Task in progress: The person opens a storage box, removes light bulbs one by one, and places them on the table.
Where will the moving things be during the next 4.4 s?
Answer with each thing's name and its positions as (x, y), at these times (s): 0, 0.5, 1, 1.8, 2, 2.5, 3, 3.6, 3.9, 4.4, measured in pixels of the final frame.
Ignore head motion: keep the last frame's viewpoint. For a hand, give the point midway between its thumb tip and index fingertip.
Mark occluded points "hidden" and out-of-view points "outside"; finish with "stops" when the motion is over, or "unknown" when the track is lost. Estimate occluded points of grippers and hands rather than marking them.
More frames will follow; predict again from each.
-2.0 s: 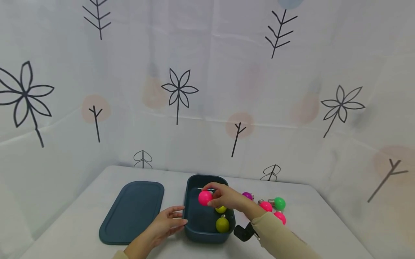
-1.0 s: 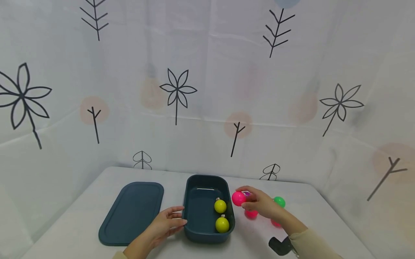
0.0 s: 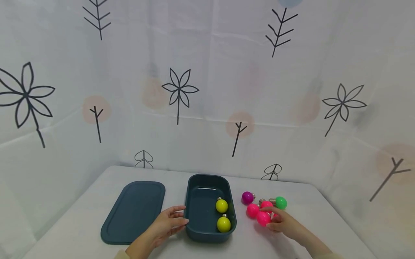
pink light bulb: (263, 218) (263, 222) (262, 221) (264, 222) (265, 223) (268, 226) stops
right hand: (270, 219) (269, 224) (270, 222) (276, 217) (275, 216) (272, 213) (267, 208) (252, 203) (246, 200) (236, 194)

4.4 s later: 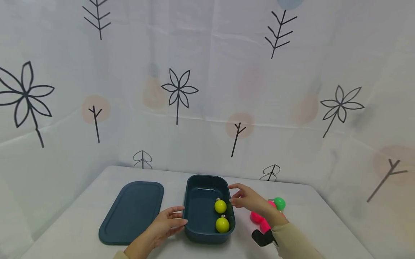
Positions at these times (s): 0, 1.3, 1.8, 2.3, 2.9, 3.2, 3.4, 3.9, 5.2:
yellow light bulb: (220, 206) (198, 194) (197, 187) (194, 194) (192, 204) (196, 206) (202, 209) (224, 209) (247, 220)
right hand: (234, 195) (212, 197) (208, 192) (200, 196) (197, 205) (200, 208) (206, 211) (229, 210) (253, 222)

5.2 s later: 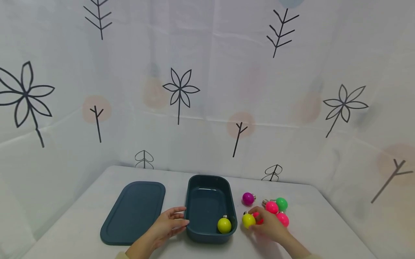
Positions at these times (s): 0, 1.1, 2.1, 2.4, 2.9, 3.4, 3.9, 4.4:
yellow light bulb: (224, 225) (224, 225) (224, 225) (224, 225) (224, 225) (214, 223) (212, 228) (209, 228)
right hand: (255, 222) (259, 219) (242, 205) (233, 204) (220, 208) (219, 218) (217, 225) (215, 229)

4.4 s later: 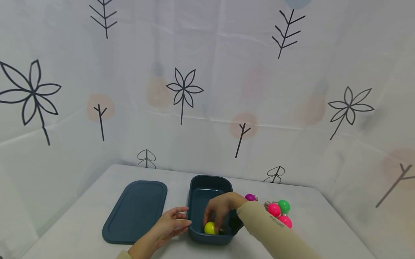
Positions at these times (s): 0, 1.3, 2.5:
yellow light bulb: (211, 229) (243, 200) (246, 206)
right hand: (216, 230) (248, 202) (251, 207)

